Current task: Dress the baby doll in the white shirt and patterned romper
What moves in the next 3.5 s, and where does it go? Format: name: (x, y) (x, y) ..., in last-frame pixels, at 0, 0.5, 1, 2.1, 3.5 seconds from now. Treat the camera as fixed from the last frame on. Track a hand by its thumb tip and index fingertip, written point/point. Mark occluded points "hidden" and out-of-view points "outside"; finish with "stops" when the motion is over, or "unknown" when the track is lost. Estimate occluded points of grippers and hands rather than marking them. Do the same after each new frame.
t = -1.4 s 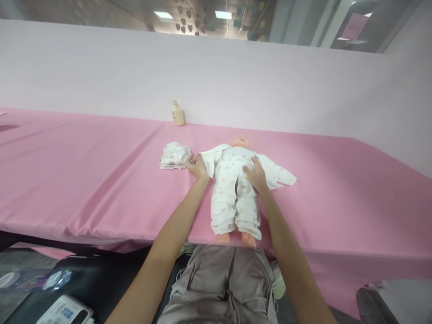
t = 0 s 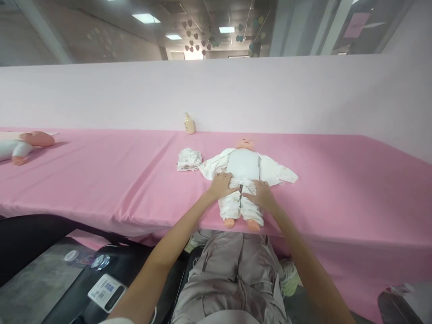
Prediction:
patterned baby pants: (241, 200) (243, 205) (243, 209) (232, 300) (246, 269)
left hand: (240, 189)/(233, 181) (236, 223)/(236, 187) (234, 232)/(238, 192) outside/(221, 300) (238, 265)/(240, 244)
right hand: (243, 193)/(250, 184) (250, 221)/(251, 192) (249, 233)/(251, 197) (251, 314)/(251, 298) (238, 289)/(247, 272)

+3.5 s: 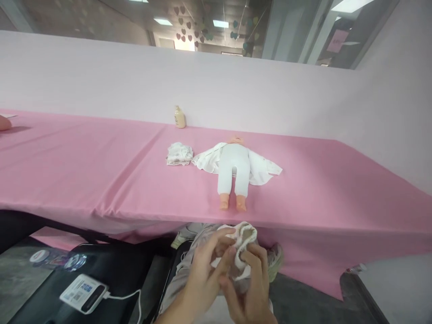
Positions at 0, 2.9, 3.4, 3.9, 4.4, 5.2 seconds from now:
white baby shirt: (258, 167) (258, 167) (258, 167) (258, 167) (249, 159) (251, 162)
patterned baby pants: (238, 250) hidden hidden (174, 183) stops

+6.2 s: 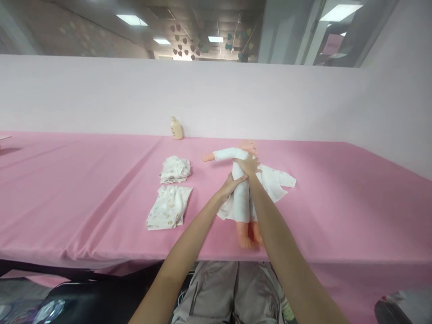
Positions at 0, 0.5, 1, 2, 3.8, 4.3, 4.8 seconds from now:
baby doll: (243, 182) (242, 177) (236, 174) (222, 164) (208, 161) stops
white baby shirt: (267, 183) (274, 182) (269, 184) (273, 193) hidden outside outside
left hand: (247, 177)/(242, 170) (238, 180)/(231, 168) (229, 175)/(225, 165) (215, 164)/(216, 162) unknown
right hand: (235, 158)/(251, 153) (259, 168)/(260, 165) (268, 178)/(275, 171) (291, 191)/(288, 181) unknown

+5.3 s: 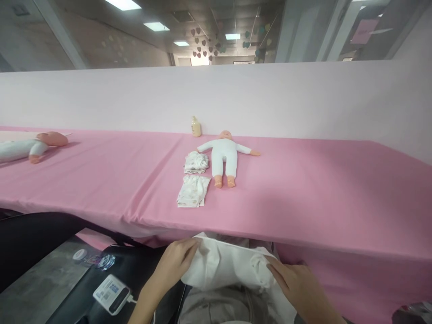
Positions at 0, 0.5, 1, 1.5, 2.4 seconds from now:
white baby shirt: (229, 265) (237, 259) (232, 277) (246, 244) (250, 306)
left hand: (196, 246)/(203, 244) (193, 242)/(203, 239) (192, 239)/(191, 243) (239, 218)/(234, 213) (241, 303)/(211, 245)
right hand: (273, 269)/(265, 263) (281, 264)/(267, 258) (309, 279)/(286, 281) (268, 223)/(267, 230) (274, 297)/(267, 284)

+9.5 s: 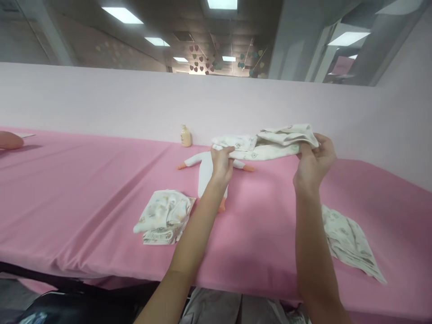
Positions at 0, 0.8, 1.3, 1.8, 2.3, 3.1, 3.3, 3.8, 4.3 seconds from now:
patterned baby top: (265, 144) (267, 188) (253, 185) (250, 193) (252, 193) (255, 178) (264, 174) (270, 183) (264, 179)
left hand: (236, 147)/(227, 138) (271, 154)/(270, 147) (257, 150)/(255, 153) (254, 155)/(246, 161) (257, 159)/(257, 159) (225, 153)/(234, 153) (224, 153)/(235, 149) (232, 147)/(234, 147) (216, 136)/(204, 148)
right hand: (303, 142)/(307, 136) (274, 148)/(280, 140) (276, 156)/(265, 155) (266, 163)/(258, 168) (265, 164)/(261, 164) (281, 164)/(281, 162) (295, 155)/(296, 147) (319, 156)/(323, 154) (316, 155)/(316, 153)

